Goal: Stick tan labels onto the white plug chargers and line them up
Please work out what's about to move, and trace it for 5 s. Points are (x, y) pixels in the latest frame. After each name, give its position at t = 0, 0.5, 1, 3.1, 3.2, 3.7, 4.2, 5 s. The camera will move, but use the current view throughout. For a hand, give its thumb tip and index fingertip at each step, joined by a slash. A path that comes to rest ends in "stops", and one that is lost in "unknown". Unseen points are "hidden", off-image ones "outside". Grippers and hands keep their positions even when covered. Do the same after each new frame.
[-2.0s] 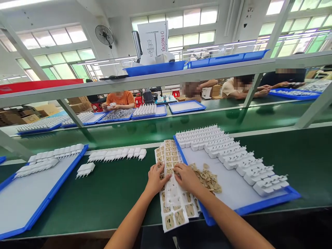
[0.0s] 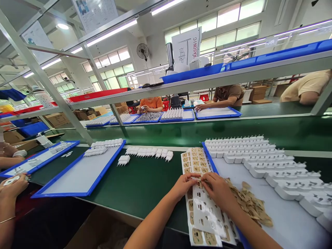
white plug charger: hidden hidden hidden hidden (212, 157) (205, 164) (203, 169) (204, 171)
tan label: hidden hidden hidden (233, 160) (226, 157) (209, 169) (207, 170) (205, 170)
white sheet of tan labels: (202, 197) (199, 167) (199, 180) (196, 197) stops
left hand: (200, 181)/(201, 176) (196, 177)/(198, 175) (194, 176)/(197, 175) (231, 160)/(226, 157) (219, 159)/(213, 156) (202, 165)/(203, 162) (205, 175)/(203, 163) (208, 177)/(206, 165)

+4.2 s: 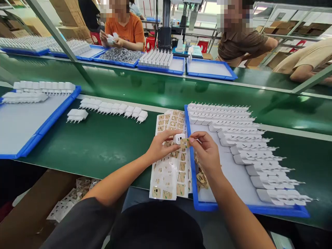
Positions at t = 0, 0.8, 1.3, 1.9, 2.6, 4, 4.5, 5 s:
white plug charger: (179, 139) (179, 142) (179, 142) (178, 143) (177, 143) (176, 142) (173, 134) (139, 124)
left hand: (180, 146)/(182, 132) (183, 149)/(184, 135) (183, 150)/(185, 136) (183, 150)/(185, 137) (182, 148)/(180, 140) (182, 148)/(180, 136) (178, 140)/(175, 131) (147, 123)/(144, 117)
right hand: (190, 138)/(190, 137) (189, 138)/(189, 136) (185, 140)/(188, 135) (185, 141)/(186, 137) (181, 141)/(183, 139) (187, 138)/(185, 135) (193, 142)/(190, 142) (200, 142)/(203, 145)

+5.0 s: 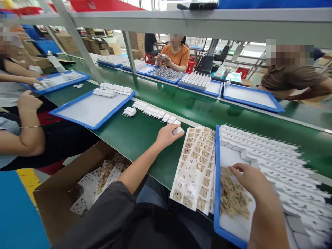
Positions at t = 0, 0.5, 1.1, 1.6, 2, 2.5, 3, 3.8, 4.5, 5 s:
white plug charger: (177, 131) (138, 115) stops
white plug charger: hidden hidden hidden hidden hidden hidden hidden hidden (220, 141) (211, 153)
tan label: hidden hidden hidden hidden hidden (204, 158) (205, 157) (250, 150) (230, 155) (212, 161)
left hand: (182, 132)/(179, 126) (141, 114)/(137, 110) (197, 158)/(203, 152) (201, 168)/(207, 152) (201, 167)/(207, 152) (202, 166)/(207, 152) (204, 165)/(208, 151) (207, 152)/(210, 144) (222, 142)/(216, 133) (211, 160)/(210, 150)
right hand: (230, 166)/(231, 171) (223, 163)/(222, 163) (208, 169)/(205, 166) (208, 165)/(205, 158) (206, 162)/(205, 157) (209, 160)/(207, 156) (211, 157)/(207, 154) (262, 155)/(260, 154) (243, 158)/(240, 157) (221, 160)/(219, 160)

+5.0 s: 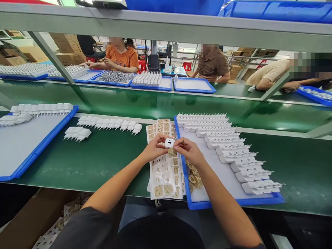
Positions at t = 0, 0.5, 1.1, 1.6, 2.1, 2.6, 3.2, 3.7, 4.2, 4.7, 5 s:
white plug charger: (170, 143) (169, 142) (169, 144) (169, 143) (168, 144) (168, 144) (167, 143) (164, 142) (160, 141) (163, 144) (163, 146)
tan label: (171, 150) (172, 147) (171, 144) (172, 144) (171, 144) (171, 144) (171, 144) (170, 142) (168, 140) (166, 146) (166, 148)
right hand: (175, 147)/(175, 147) (175, 144)/(176, 144) stops

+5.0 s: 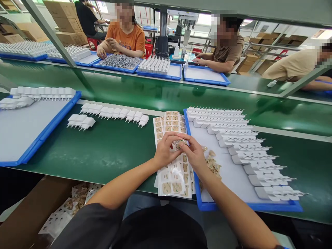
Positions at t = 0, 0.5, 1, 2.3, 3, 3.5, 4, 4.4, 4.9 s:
white plug charger: (177, 145) (179, 146) (181, 145) (97, 123) (95, 125) stops
left hand: (183, 147)/(181, 139) (184, 149)/(182, 141) (184, 150)/(182, 141) (98, 123)/(94, 120) (176, 149)/(178, 134) (176, 148)/(176, 134) (179, 149)/(178, 133) stops
right hand: (180, 143)/(177, 136) (182, 143)/(179, 139) (187, 141)/(181, 136) (197, 138)/(196, 139) (180, 142)/(178, 138) (180, 141)/(179, 137) (183, 140)/(181, 132) (183, 140)/(179, 134) (181, 139)/(179, 139)

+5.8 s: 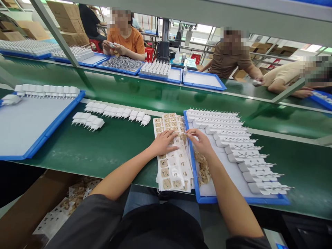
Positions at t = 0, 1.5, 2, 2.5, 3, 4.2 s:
tan label: (184, 134) (184, 145) (185, 142) (184, 139) stops
left hand: (178, 148)/(178, 135) (183, 143)/(182, 130) stops
right hand: (188, 134)/(187, 135) (188, 143)/(188, 143) (190, 138)/(190, 138) (189, 137)/(189, 137) (188, 137)/(189, 137) (183, 140)/(182, 134)

